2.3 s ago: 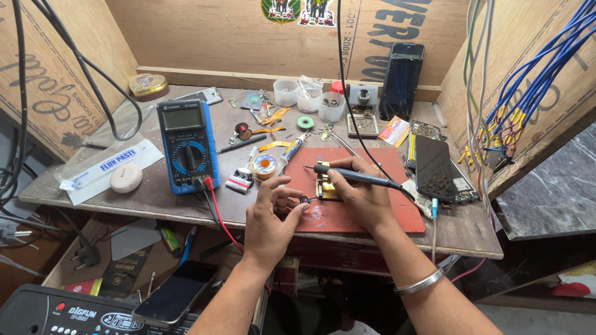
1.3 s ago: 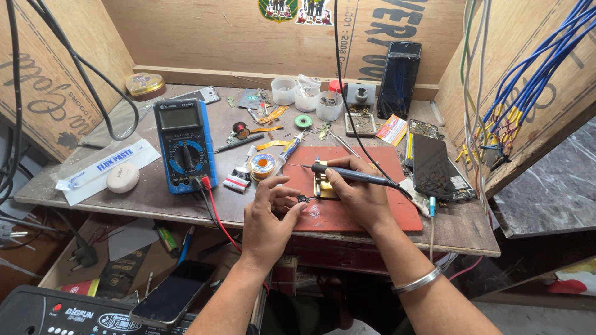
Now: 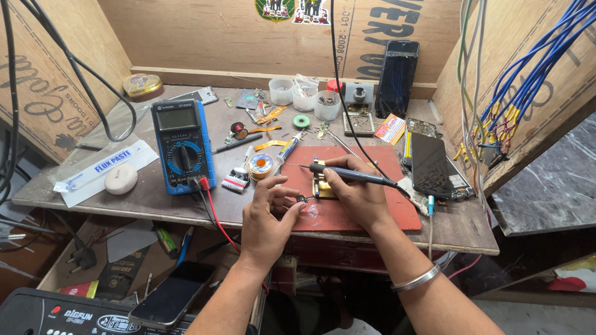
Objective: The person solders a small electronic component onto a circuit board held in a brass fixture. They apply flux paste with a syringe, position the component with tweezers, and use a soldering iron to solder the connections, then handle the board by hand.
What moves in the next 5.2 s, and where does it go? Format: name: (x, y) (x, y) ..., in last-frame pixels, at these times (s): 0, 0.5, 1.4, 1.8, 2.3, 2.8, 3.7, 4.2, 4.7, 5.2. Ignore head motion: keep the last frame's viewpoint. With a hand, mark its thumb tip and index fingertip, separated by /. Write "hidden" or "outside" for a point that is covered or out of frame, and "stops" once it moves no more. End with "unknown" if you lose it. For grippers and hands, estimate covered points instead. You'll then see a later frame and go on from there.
blue-grey soldering iron: (350, 174) (350, 173) (351, 174) (350, 174) (351, 174) (351, 174) (345, 173) (350, 171) (360, 171) (419, 212)
small black circuit board: (304, 198) (303, 198) (304, 198) (303, 198) (304, 199) (304, 199) (300, 201) (293, 200) (309, 211) (324, 219)
left hand: (302, 204)/(284, 178) (302, 204)/(284, 178) (303, 205)/(286, 178) (303, 204)/(285, 178) (303, 205)/(285, 178) (303, 205)/(287, 179) (295, 206)/(279, 182) (302, 190)/(295, 172) (316, 197)/(311, 184) (322, 226)/(316, 209)
right hand: (326, 172)/(326, 167) (326, 171)/(326, 166) (327, 172)/(327, 167) (326, 171)/(326, 167) (326, 171)/(326, 167) (325, 172)/(324, 167) (329, 172)/(329, 165) (333, 169)/(332, 162) (345, 169)/(343, 154) (395, 212)/(383, 195)

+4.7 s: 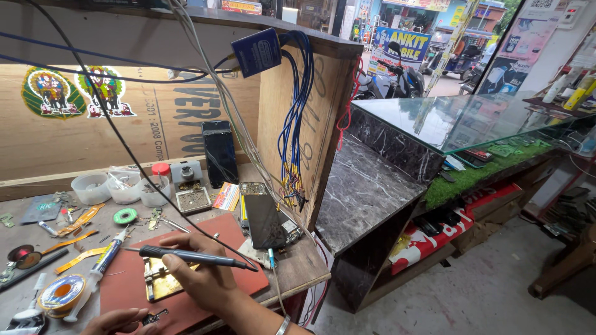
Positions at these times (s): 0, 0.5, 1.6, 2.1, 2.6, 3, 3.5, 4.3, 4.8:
blue-grey soldering iron: (186, 256) (253, 273) (248, 279) (249, 280) (246, 260) (226, 237) (224, 248) (193, 266) (179, 282)
small black circuit board: (154, 317) (157, 326) (153, 328) (132, 325) (120, 320) (111, 316) (106, 314) (100, 314) (92, 309)
brass board-holder fixture: (166, 279) (166, 279) (166, 279) (166, 279) (166, 279) (166, 279) (157, 286) (149, 287) (139, 299)
left hand: (158, 297)/(150, 283) outside/(143, 319) (151, 333)/(143, 309) (128, 330)/(116, 305) (115, 330)/(94, 305) (106, 328)/(82, 307) (99, 324)/(75, 311) (94, 323)/(68, 310) (85, 321)/(57, 311)
right hand: (166, 261)/(165, 245) (233, 282)/(218, 270) (210, 294)/(213, 275) (211, 293)/(213, 274) (214, 251)/(212, 236) (201, 229)/(196, 222) (188, 238)/(183, 230) (155, 279)/(158, 251) (141, 292)/(141, 264)

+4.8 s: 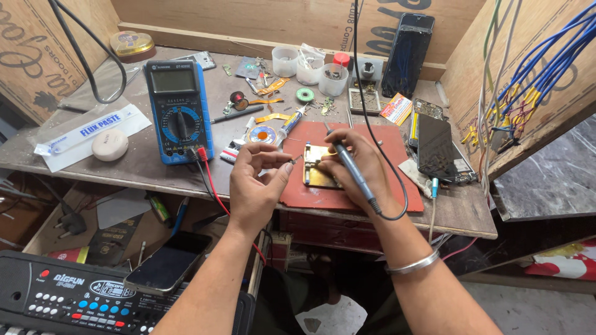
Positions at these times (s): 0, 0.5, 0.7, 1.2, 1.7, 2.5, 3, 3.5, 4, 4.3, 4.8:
blue-grey soldering iron: (352, 169) (350, 181) (387, 176) (415, 183) (417, 201) (416, 205) (404, 220) (399, 221) stops
small black circuit board: (294, 159) (299, 160) (306, 177) (328, 187) (327, 187) (328, 188) (327, 187) (322, 186) stops
brass board-holder fixture: (323, 167) (320, 181) (331, 180) stops
left hand: (289, 165)/(274, 149) (295, 168)/(279, 151) (310, 180)/(299, 161) (324, 195)/(323, 159) (322, 194)/(321, 155) (324, 197)/(320, 154) (319, 191)/(318, 155) (319, 191)/(317, 157) stops
right hand: (322, 163)/(328, 141) (313, 175)/(321, 149) (348, 159)/(359, 142) (385, 167)/(388, 152) (368, 193)/(371, 187) (363, 193)/(368, 189) (358, 206)/(363, 193) (354, 207)/(360, 195) stops

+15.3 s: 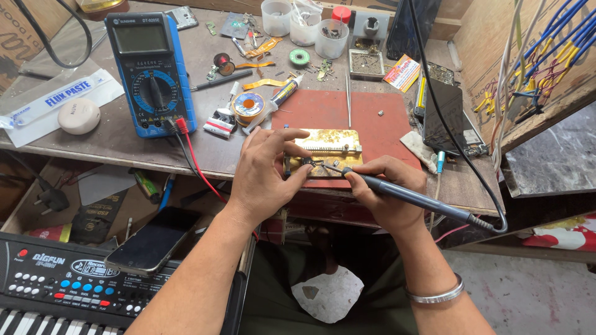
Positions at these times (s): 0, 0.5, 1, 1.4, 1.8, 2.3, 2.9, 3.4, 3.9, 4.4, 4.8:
blue-grey soldering iron: (405, 194) (404, 192) (403, 190) (403, 190) (403, 191) (402, 195) (393, 192) stops

